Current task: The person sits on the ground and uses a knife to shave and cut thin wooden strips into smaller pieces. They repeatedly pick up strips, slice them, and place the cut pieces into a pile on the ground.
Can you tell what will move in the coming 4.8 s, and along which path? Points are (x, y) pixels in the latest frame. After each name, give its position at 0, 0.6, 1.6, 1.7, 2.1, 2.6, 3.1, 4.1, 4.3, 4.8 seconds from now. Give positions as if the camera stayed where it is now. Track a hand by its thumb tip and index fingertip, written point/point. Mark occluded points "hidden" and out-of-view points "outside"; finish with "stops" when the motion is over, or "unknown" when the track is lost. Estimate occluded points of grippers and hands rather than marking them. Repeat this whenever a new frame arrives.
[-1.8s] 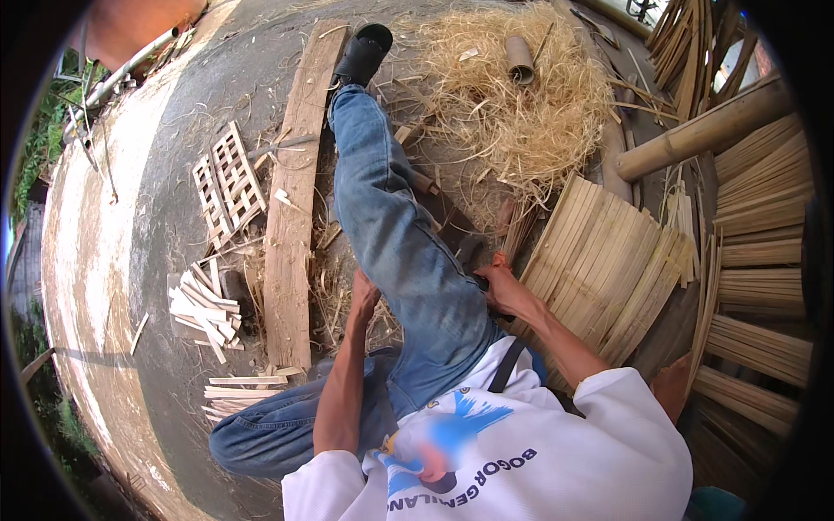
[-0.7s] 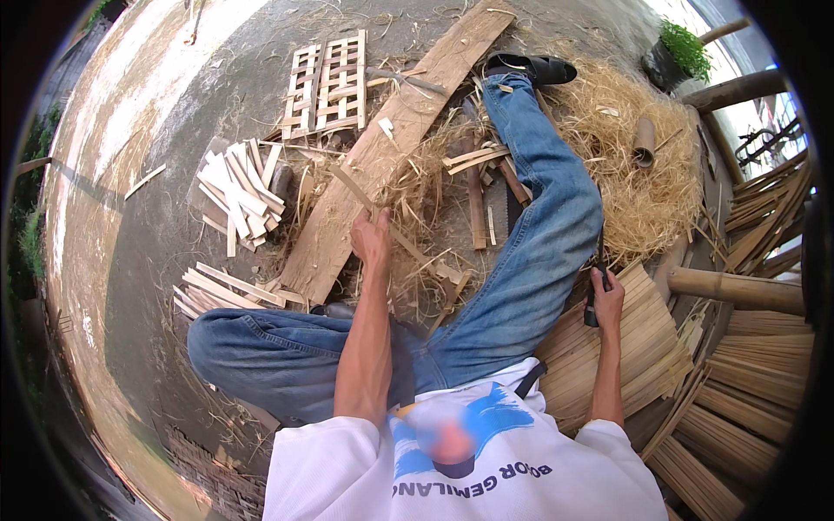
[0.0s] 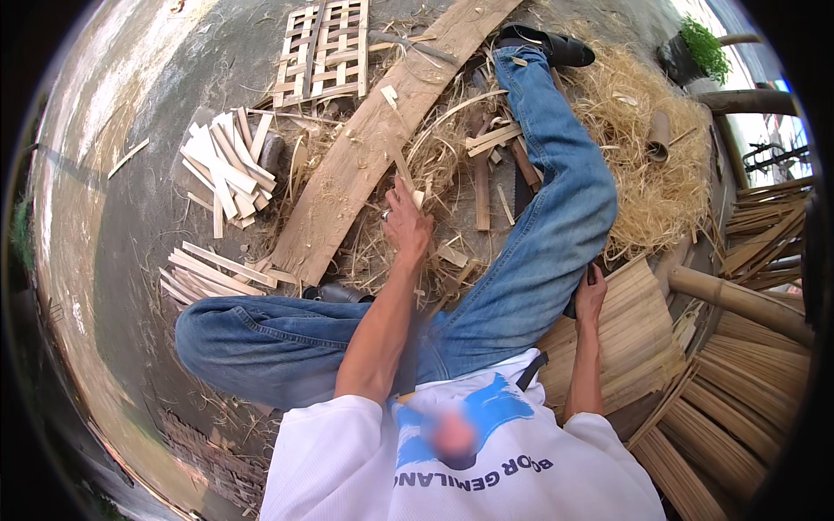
black-handled knife: (581, 287) (573, 290) (537, 278) (536, 277) (520, 272) stops
short bamboo tube: (658, 135) (658, 135) (658, 135) (658, 135) (658, 135) (658, 135) (658, 135) (662, 140) (665, 135) (713, 315)
pale bamboo strip: (404, 173) (388, 160) (401, 180) (399, 174) hidden hidden hidden hidden hidden hidden
clump of bamboo shavings: (437, 169) (437, 169) (476, 165) (478, 165) (495, 164) (602, 139) (733, 149) hidden hidden hidden
left hand: (430, 219)/(395, 178) (422, 211)/(394, 183) (461, 221)/(435, 195) (466, 225)/(441, 198) (472, 236)/(463, 213) (418, 210)/(414, 190) (419, 197)/(405, 181) outside outside (458, 92)/(442, 81)
right hand: (584, 263)/(581, 262) (569, 273)/(573, 269) (495, 231)/(501, 210) (489, 220)/(494, 200) (454, 200)/(481, 183) (574, 175)/(596, 150) (697, 170)/(721, 162) (660, 158)/(663, 149) (674, 146)/(672, 154) (721, 358)/(715, 349)

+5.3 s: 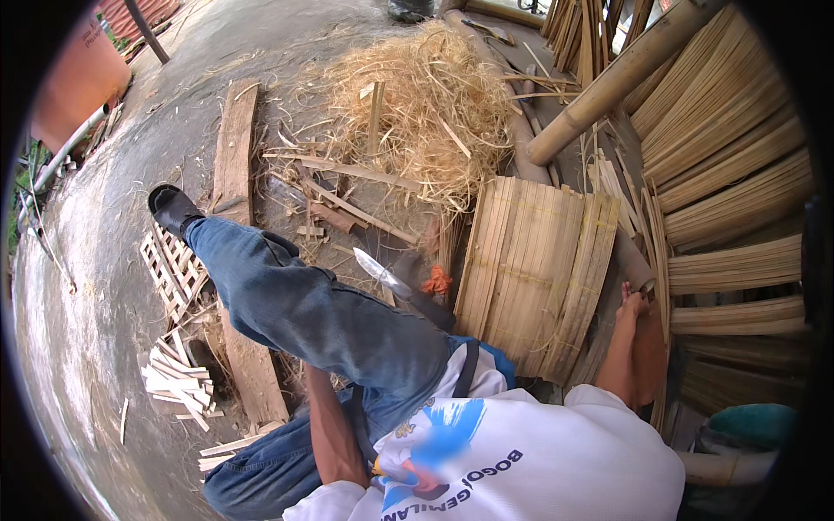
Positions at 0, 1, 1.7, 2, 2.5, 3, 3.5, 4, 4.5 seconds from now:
short bamboo tube: (632, 262) (614, 283) hidden hidden hidden hidden hidden hidden hidden
long brown bamboo slat: (357, 173) (357, 173) (357, 173) (357, 173) (403, 135) (386, 163) (381, 160) (314, 105) (162, 322)
bunch of thin bamboo scraps: (361, 212) (361, 212) (331, 204) (329, 190) (379, 116) (339, 137) (339, 137) (339, 137) hidden
left hand: (308, 300)/(305, 297) (308, 316)/(307, 313) (303, 323)/(304, 320) (301, 326)/(303, 323) (298, 319)/(300, 315) (295, 325)/(296, 320) (292, 327)/(293, 324) (214, 285)/(218, 279) (132, 324)/(137, 315)
right hand: (643, 283)/(637, 281) (592, 234)/(594, 222) (342, 238)/(347, 216) (332, 216)/(335, 197) (422, 159)/(427, 151) (411, 193)/(416, 184) (410, 197)/(414, 183) (361, 143)/(369, 143) (223, 329)/(240, 336)

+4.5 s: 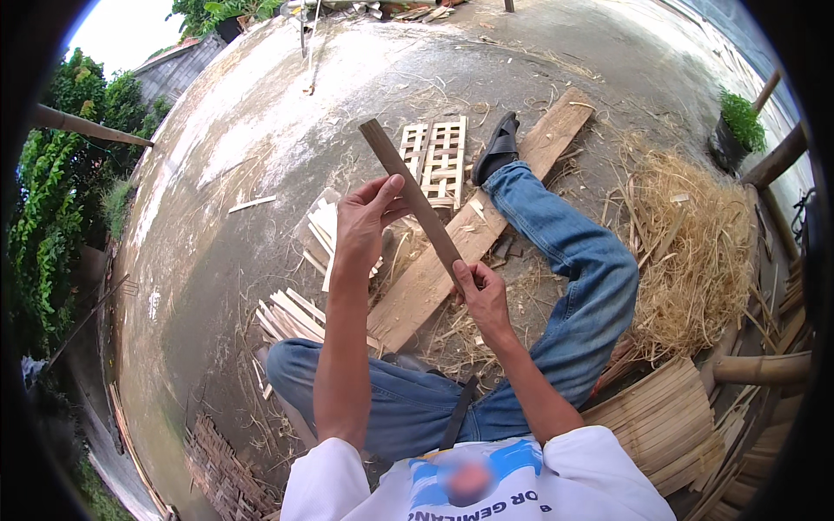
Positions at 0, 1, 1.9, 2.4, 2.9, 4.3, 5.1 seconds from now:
black-handled knife: hidden hidden hidden hidden (616, 370) (503, 280) (487, 297)
long brown bamboo slat: (417, 204) (406, 243) (374, 241) (380, 250) (403, 243) (403, 253) (384, 248)
left hand: (397, 180)/(402, 177) (381, 223)/(385, 210) (350, 230)/(345, 215) (366, 238)/(360, 227) (400, 232)/(396, 224) (356, 230)/(361, 225) (363, 230)/(365, 231)
right hand: (457, 263)/(457, 279) (443, 296)/(446, 308) (591, 321)/(599, 319) (566, 374)/(576, 353) (613, 349)/(623, 335) (490, 283)/(491, 290) (473, 305)/(479, 307)

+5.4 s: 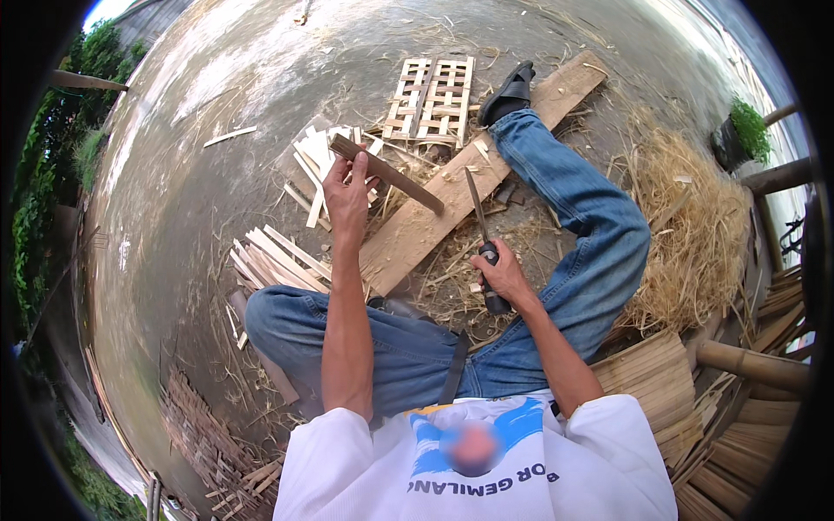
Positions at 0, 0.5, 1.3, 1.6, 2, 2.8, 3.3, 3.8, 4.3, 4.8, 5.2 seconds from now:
black-handled knife: (485, 241) (448, 234) (437, 235) (441, 237) (414, 218) (436, 241) (451, 210) (421, 189) (473, 140) (446, 162) (434, 182)
long brown bamboo slat: (387, 173) (388, 170) (381, 165) (376, 168) (374, 171) (371, 171) (385, 172) (397, 147) (419, 217) (419, 227) (418, 231)
left hand: (362, 154)/(362, 147) (359, 152)/(360, 148) (353, 153)/(351, 147) (350, 153)/(341, 148) (349, 158)/(344, 160) (341, 154)/(337, 153) (367, 156)/(361, 149) (411, 195)/(414, 206) (424, 269)/(425, 262) (419, 278)/(417, 270) (429, 264)/(418, 246)
right hand: (469, 254)/(478, 250) (440, 236)/(445, 253) (434, 237)/(443, 254) (435, 240)/(436, 260) (400, 223)/(411, 242) (431, 241)/(439, 257) (427, 224)/(447, 229) (450, 220)/(468, 220) (484, 181)/(495, 182) (473, 193)/(483, 193) (464, 223)/(473, 227)

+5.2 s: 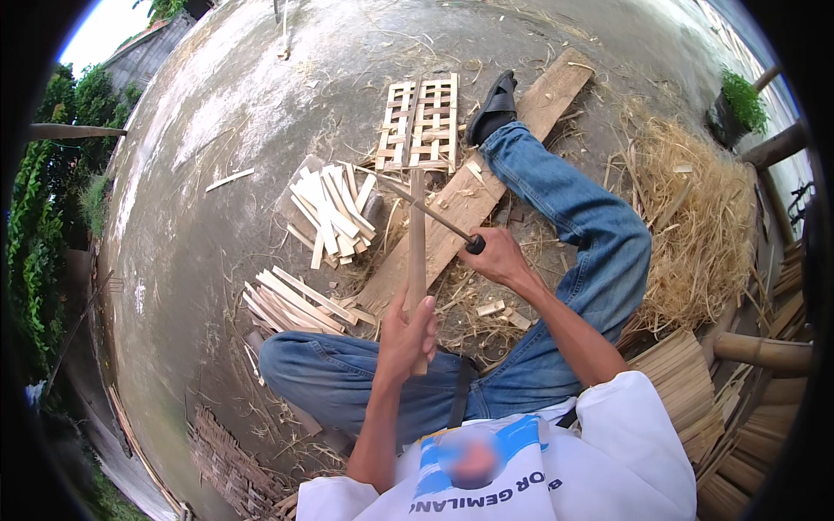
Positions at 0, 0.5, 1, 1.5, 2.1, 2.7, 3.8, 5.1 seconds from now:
black-handled knife: (430, 214) (483, 182) (474, 191) (470, 205) (460, 272) (465, 289) (455, 301) (435, 218)
long brown bamboo slat: (417, 267) (439, 267) (449, 269) (446, 288) (405, 210) (402, 206) (392, 213) (425, 206)
left hand: (430, 299)/(420, 280) (451, 309)/(431, 278) (426, 217)/(420, 211) (415, 225)/(420, 219) (398, 214)/(390, 195) (397, 210)/(388, 188) (367, 210)/(371, 196) (435, 215)/(421, 192)
right hand: (464, 252)/(474, 253) (466, 207)/(469, 217) (447, 231)/(447, 231) (442, 244)/(438, 245) (446, 278)/(452, 284) (457, 309)/(464, 280) (450, 320)/(462, 317) (449, 232)/(430, 224)

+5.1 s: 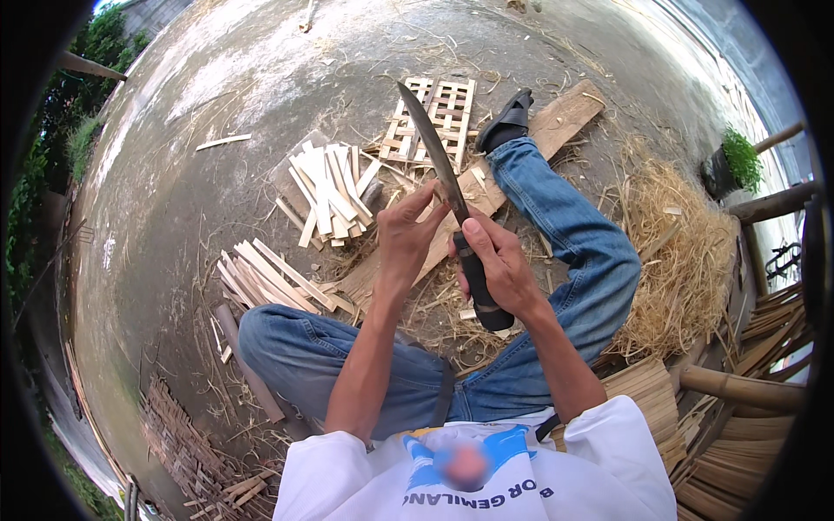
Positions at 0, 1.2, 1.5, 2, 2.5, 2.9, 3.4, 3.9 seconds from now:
black-handled knife: (455, 206) (465, 204) (452, 203) (458, 199) (453, 193) (447, 203) (435, 231) (442, 225)
left hand: (445, 205)/(435, 181) (456, 219)/(436, 183) (400, 230)/(384, 227) (365, 201)/(367, 218) (461, 165)/(441, 145) (448, 159)/(433, 150) (432, 160)/(421, 147) (459, 137)/(446, 135)
right hand: (470, 221)/(446, 212) (478, 230)/(467, 197) (467, 231)/(463, 185) (462, 219)/(456, 194) (452, 226)/(459, 205) (450, 231)/(456, 225) (440, 249)/(444, 242) (452, 241)/(459, 231)

